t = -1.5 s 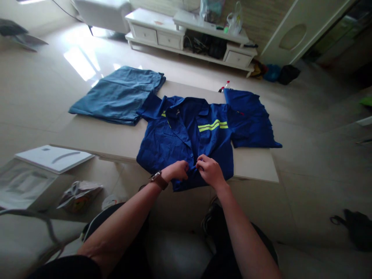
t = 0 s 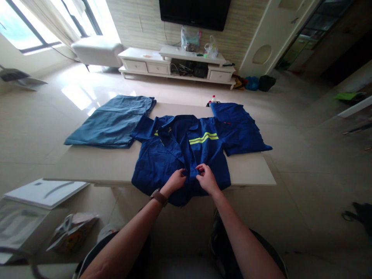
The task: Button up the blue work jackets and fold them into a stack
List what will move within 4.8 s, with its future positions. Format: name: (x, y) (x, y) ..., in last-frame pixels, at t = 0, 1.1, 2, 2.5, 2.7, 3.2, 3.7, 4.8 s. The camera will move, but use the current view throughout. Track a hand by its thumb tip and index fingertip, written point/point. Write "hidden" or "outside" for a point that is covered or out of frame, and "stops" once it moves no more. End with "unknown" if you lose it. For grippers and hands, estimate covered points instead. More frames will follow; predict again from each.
left hand: (185, 178)/(186, 170) (184, 175)/(190, 173) (187, 170)/(186, 169) (182, 164)/(179, 163) (183, 166)/(180, 165) (186, 186)/(184, 182) (189, 186)/(191, 181) (195, 187)/(195, 188)
right hand: (199, 176)/(196, 170) (194, 174)/(192, 172) (211, 169)/(212, 164) (215, 168)/(216, 164) (215, 168)/(217, 164) (214, 167)/(216, 163) (205, 166)/(208, 164) (201, 165)/(205, 164)

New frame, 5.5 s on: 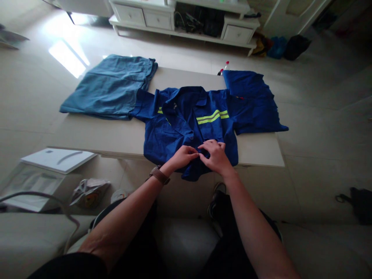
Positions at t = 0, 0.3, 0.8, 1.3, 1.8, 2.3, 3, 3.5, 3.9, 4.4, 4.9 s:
left hand: (199, 155)/(198, 158) (195, 157)/(199, 155) (195, 155)/(197, 149) (196, 153)/(196, 146) (196, 153)/(195, 146) (200, 151)/(195, 145) (199, 154)/(195, 147) (197, 154)/(195, 146) (196, 160)/(196, 153) (189, 171)/(192, 169) (191, 174)/(193, 168)
right hand: (203, 153)/(199, 150) (204, 152)/(201, 152) (200, 151)/(202, 152) (202, 151)/(199, 152) (200, 150)/(197, 151) (201, 150)/(200, 150) (200, 150)/(202, 151) (202, 150)/(203, 149) (208, 151)/(206, 148) (215, 151)/(215, 142) (211, 149)/(215, 139)

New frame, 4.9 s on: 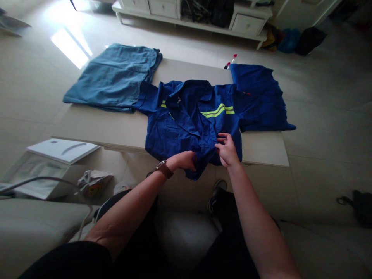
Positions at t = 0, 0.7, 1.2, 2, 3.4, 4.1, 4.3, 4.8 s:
left hand: (193, 169)/(195, 163) (202, 151)/(203, 149) (195, 149)/(199, 144) (197, 148)/(202, 148) (200, 145)/(201, 147) (203, 148)/(196, 142) (201, 151)/(197, 143) (186, 139)/(182, 136)
right hand: (215, 145)/(219, 136) (211, 147)/(200, 138) (207, 146)/(202, 148) (204, 145)/(201, 146) (204, 146)/(200, 145) (205, 143)/(208, 141) (206, 143)/(207, 142) (209, 146)/(205, 142)

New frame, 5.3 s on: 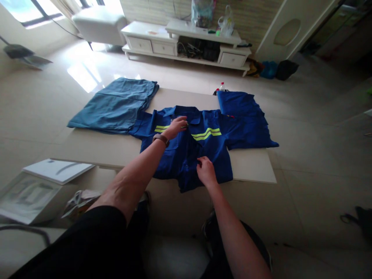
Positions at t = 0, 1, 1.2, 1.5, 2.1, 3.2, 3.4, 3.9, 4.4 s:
dark blue work jacket with yellow reflective stripes: (188, 145) (185, 147) (185, 147) (185, 149) (185, 149) (186, 154) stops
left hand: (186, 126)/(186, 121) (187, 165)/(189, 161) (188, 164)/(190, 162) (187, 165)/(191, 164) (192, 162)/(190, 164) (190, 176)/(192, 171) (187, 177)/(189, 172) (192, 166)/(191, 171) (193, 163)/(194, 158)
right hand: (199, 165)/(194, 160) (198, 167)/(194, 164) (195, 166)/(194, 165) (194, 163)/(193, 164) (192, 165)/(192, 164) (198, 163)/(198, 159) (202, 161)/(202, 159) stops

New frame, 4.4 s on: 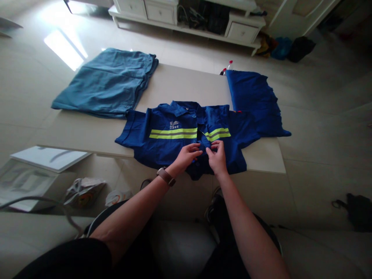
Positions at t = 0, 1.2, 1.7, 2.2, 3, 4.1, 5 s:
dark blue work jacket with yellow reflective stripes: (191, 143) (191, 145) (192, 145) (191, 146) (191, 147) (191, 147) (193, 151)
left hand: (202, 152)/(202, 147) (191, 151)/(194, 149) (194, 149)/(199, 150) (195, 150)/(197, 150) (197, 150)/(197, 148) (200, 149)/(194, 149) (200, 160)/(199, 155)
right hand: (207, 148)/(210, 146) (202, 149)/(203, 149) (200, 148)/(202, 148) (201, 150)/(199, 151) (201, 150)/(199, 151) (200, 150)/(198, 150) (202, 149)/(205, 146)

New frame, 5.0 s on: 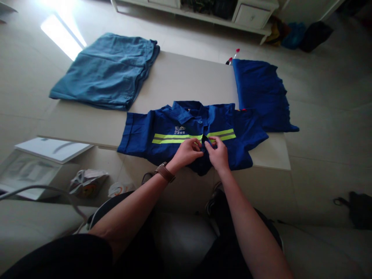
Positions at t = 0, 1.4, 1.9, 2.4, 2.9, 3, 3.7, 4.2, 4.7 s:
left hand: (202, 154)/(201, 149) (194, 137)/(197, 124) (196, 136)/(197, 136) (196, 140)/(200, 138) (196, 141)/(202, 139) (196, 144)/(202, 141) (200, 144)/(199, 135) (200, 145)/(200, 138) (201, 144)/(202, 140)
right hand: (205, 143)/(208, 140) (214, 143)/(215, 141) (215, 143)/(207, 140) (207, 140)/(205, 140) (204, 141)/(202, 141) (203, 142)/(200, 143) (205, 142)/(205, 145) (207, 140)/(208, 143) (208, 141)/(212, 140)

